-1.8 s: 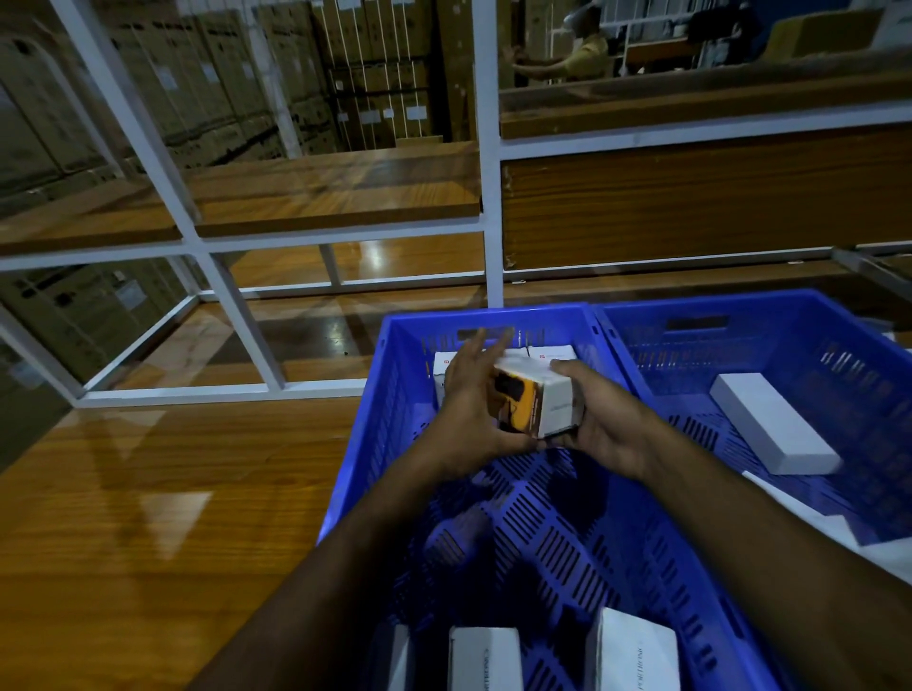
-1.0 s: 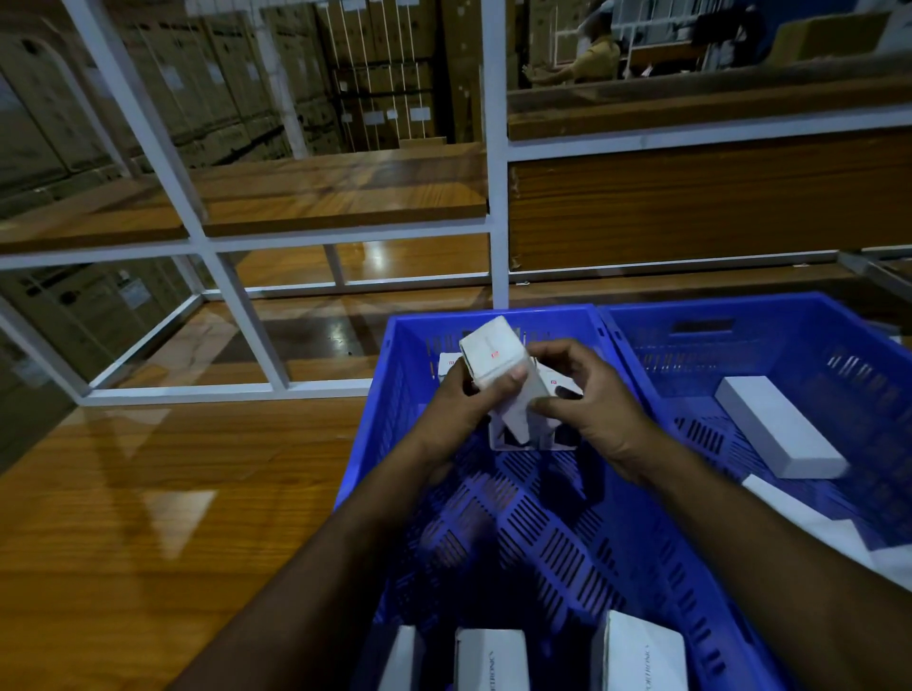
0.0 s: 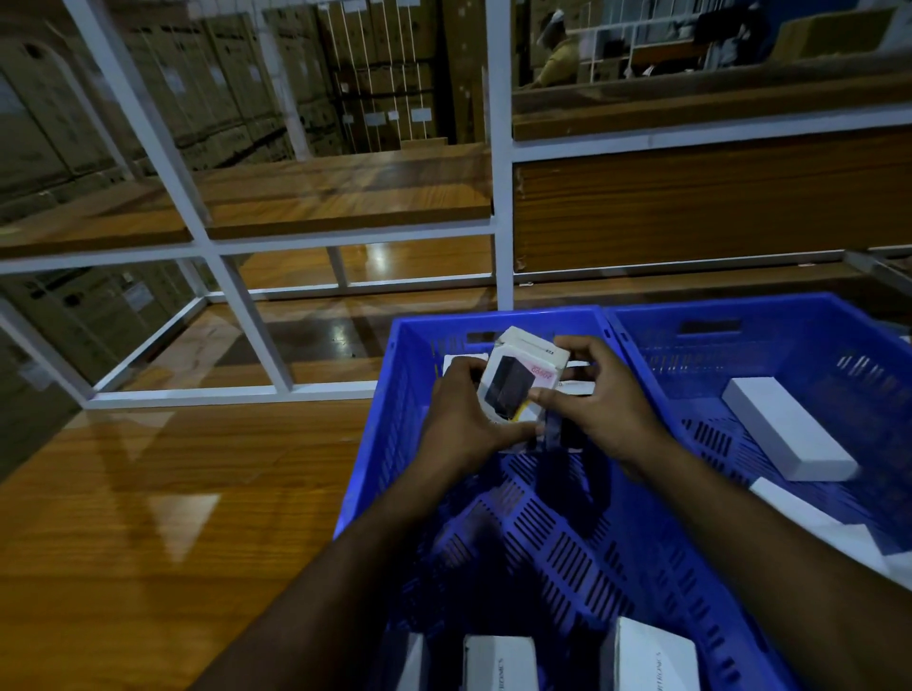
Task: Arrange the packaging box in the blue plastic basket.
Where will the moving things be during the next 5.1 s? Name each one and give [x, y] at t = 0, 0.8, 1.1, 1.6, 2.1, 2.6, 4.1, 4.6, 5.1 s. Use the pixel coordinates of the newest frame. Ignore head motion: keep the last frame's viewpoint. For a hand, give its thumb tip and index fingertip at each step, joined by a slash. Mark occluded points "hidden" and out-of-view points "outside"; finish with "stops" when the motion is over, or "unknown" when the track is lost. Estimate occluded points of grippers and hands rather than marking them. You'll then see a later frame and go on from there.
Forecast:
white Halley 20K power bank box: [520, 378] [521, 365] [532, 370] [491, 392] [471, 421] [477, 406] [447, 434] stops
white Halley 20K power bank box: [499, 665] [499, 665] [499, 665] [499, 665] [499, 665] [499, 665] [502, 686] [534, 664] [516, 466]
left hand: [544, 426]/[491, 370] [498, 372]/[500, 381] [524, 390]/[513, 368] [500, 403]/[468, 387] [504, 436]/[441, 428] [501, 447]/[448, 407] [491, 471]/[465, 444] [499, 482]/[476, 457] [505, 458]/[476, 437]
right hand: [535, 393]/[556, 342] [525, 434]/[541, 385] [536, 422]/[532, 352] [540, 417]/[535, 367] [537, 401]/[543, 374] [537, 401]/[541, 377] [462, 645]/[496, 597] [478, 581]/[518, 592] [539, 463]/[526, 465]

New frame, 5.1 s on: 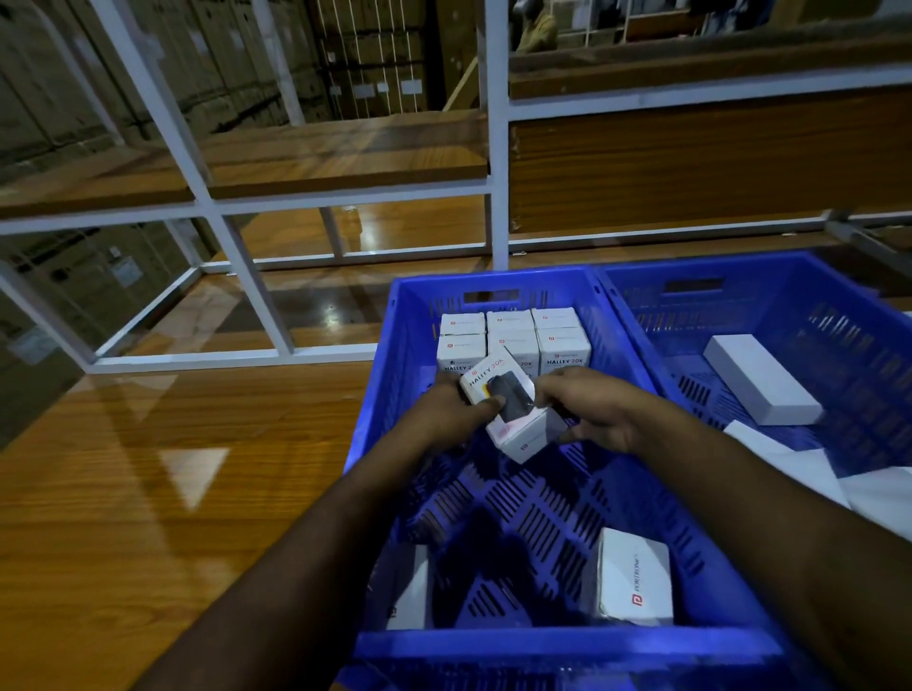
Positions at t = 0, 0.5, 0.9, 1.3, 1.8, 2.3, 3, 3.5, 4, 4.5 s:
white Halley 20K power bank box: [512, 405] [498, 374] [486, 372] [483, 363] [499, 377] [510, 390] [553, 386] [553, 385] [555, 388] [565, 391]
left hand: [501, 398]/[474, 383] [494, 332]/[499, 361] [453, 318]/[497, 334] [441, 313]/[492, 331] [489, 327]/[515, 347] [514, 368]/[522, 369] [490, 353]/[489, 371] [489, 359]/[488, 376] [500, 362]/[491, 388] [523, 372]/[511, 393]
right hand: [533, 401]/[521, 404] [509, 369]/[507, 354] [509, 361]/[515, 325] [501, 355]/[498, 347] [497, 353]/[529, 345] [494, 384]/[522, 329] [549, 406]/[566, 356] [578, 390]/[563, 351] [571, 415]/[582, 383] [552, 591]/[584, 557]

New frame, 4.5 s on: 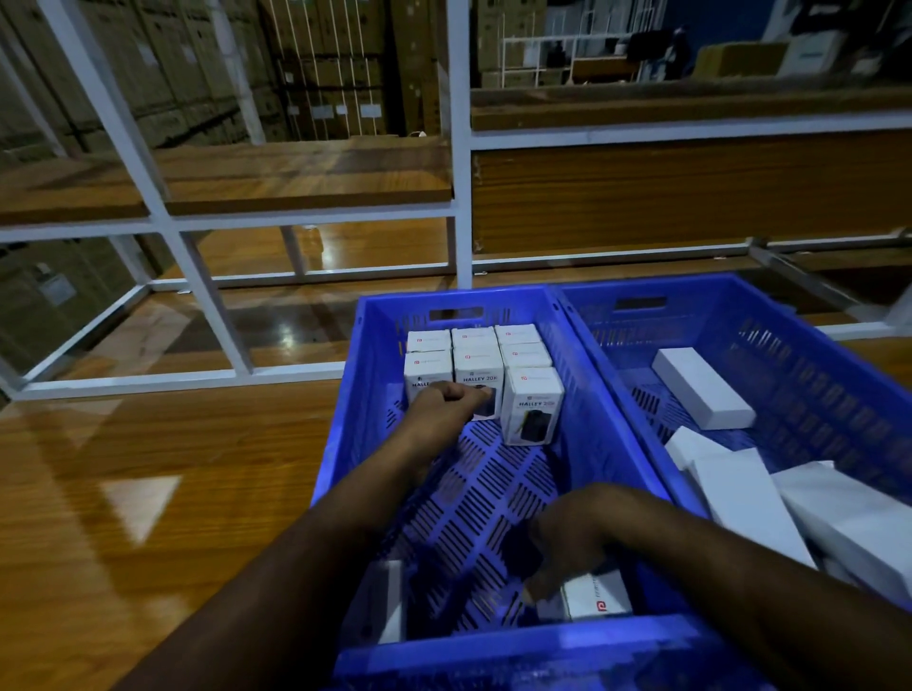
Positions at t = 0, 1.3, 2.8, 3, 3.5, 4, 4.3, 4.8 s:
white Halley 20K power bank box: [587, 591] [454, 380] [468, 385] [473, 391] [495, 386] [494, 386] [484, 391] [484, 391]
left hand: [491, 385]/[480, 405] [440, 335]/[474, 355] [486, 383]/[449, 388] [500, 394]/[432, 396] [497, 421]/[454, 403] [492, 426]/[455, 416] [443, 385]/[407, 370] [437, 386]/[416, 381]
right hand: [524, 597]/[553, 562] [499, 359]/[478, 350] [535, 347]/[529, 347] [536, 348]/[530, 349] [533, 348]/[528, 352] [514, 360]/[514, 369] [458, 435]/[463, 442] [368, 625]/[364, 578]

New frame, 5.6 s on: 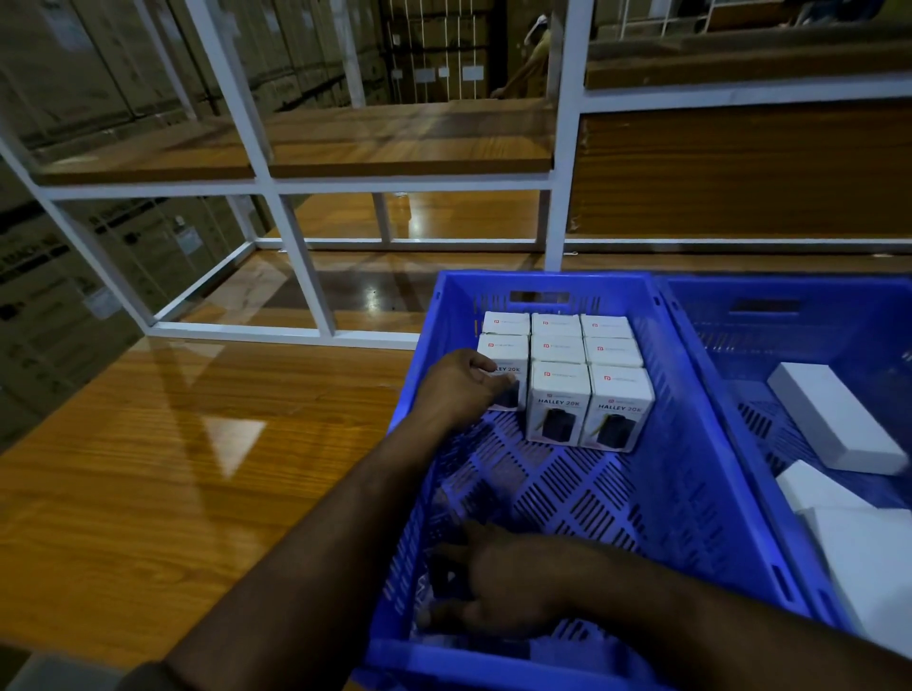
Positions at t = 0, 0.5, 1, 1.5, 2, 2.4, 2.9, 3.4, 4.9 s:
white Halley 20K power bank box: [445, 591] [507, 444] [556, 376] [538, 363] [531, 336] [538, 347] [527, 336] [526, 349] [502, 391]
left hand: [511, 375]/[492, 373] [516, 371]/[501, 382] [561, 409]/[533, 339] [500, 335]/[541, 367] [483, 306]/[506, 324] [478, 307]/[516, 338] [476, 313]/[520, 332] [537, 390]/[504, 346] [495, 360]/[500, 378]
right hand: [429, 617]/[431, 574] [505, 429]/[522, 383] [583, 335]/[580, 341] [586, 299]/[567, 294] [570, 334]/[550, 346] [569, 359]/[569, 297] [559, 338]/[565, 296] [526, 362]/[550, 321] [556, 397]/[586, 367]

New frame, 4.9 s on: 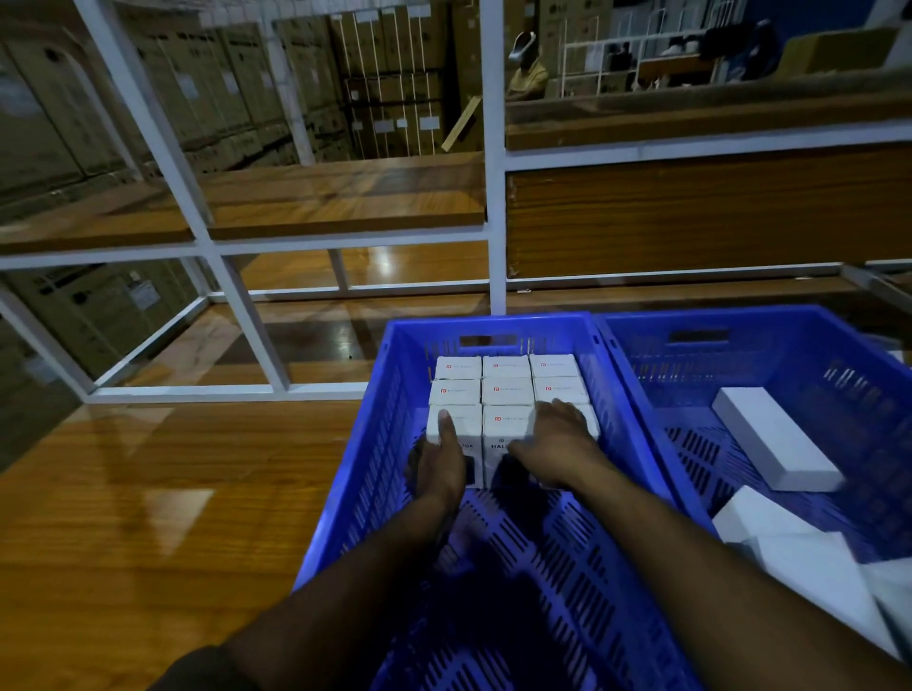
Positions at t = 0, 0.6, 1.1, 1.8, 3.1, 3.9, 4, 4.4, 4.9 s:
long plain white box: [822, 587] [822, 587] [822, 587] [822, 587] [906, 668] [893, 460] [899, 446] outside outside
left hand: [443, 409]/[453, 425] [486, 413]/[469, 381] [497, 402]/[484, 375] [498, 402]/[483, 369] [745, 483]/[725, 442] [816, 419]/[788, 451] [807, 419]/[789, 445] [787, 379]/[777, 411] [763, 371]/[748, 380]
right hand: [505, 442]/[535, 408] [508, 415]/[537, 384] [505, 403]/[527, 376] [508, 395]/[531, 362] [777, 512]/[836, 538] [818, 382]/[799, 399] [839, 362]/[804, 384] [855, 346]/[803, 362] [857, 371]/[858, 361]

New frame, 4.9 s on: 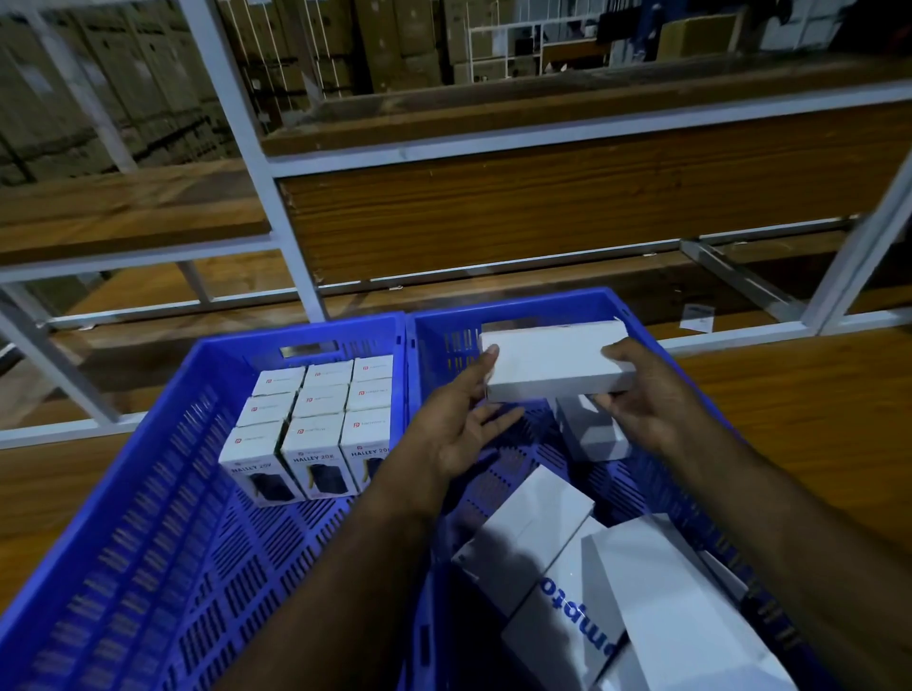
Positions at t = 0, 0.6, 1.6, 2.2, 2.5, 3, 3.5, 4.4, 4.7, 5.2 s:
long plain white box: [557, 362] [534, 396] [554, 411] [549, 419] stops
long plain white box: [523, 536] [523, 536] [523, 536] [522, 537] [516, 536] [514, 484] [523, 382] [535, 396] [495, 400] [488, 459]
left hand: [506, 363]/[507, 371] [519, 400]/[516, 404] [528, 429]/[522, 425] [530, 397]/[506, 383] [516, 424]/[501, 405] [521, 404]/[506, 400] [505, 372]/[529, 398] [504, 376]/[514, 393] [479, 383]/[448, 384] [471, 377]/[443, 357]
right hand: [593, 353]/[599, 343] [532, 407]/[530, 420] [554, 520]/[579, 519] [535, 507]/[575, 508] [530, 496]/[561, 500] [519, 431]/[529, 407] [572, 323]/[549, 331] [535, 369]/[536, 376] [506, 418]/[514, 426] [492, 459]/[500, 470]

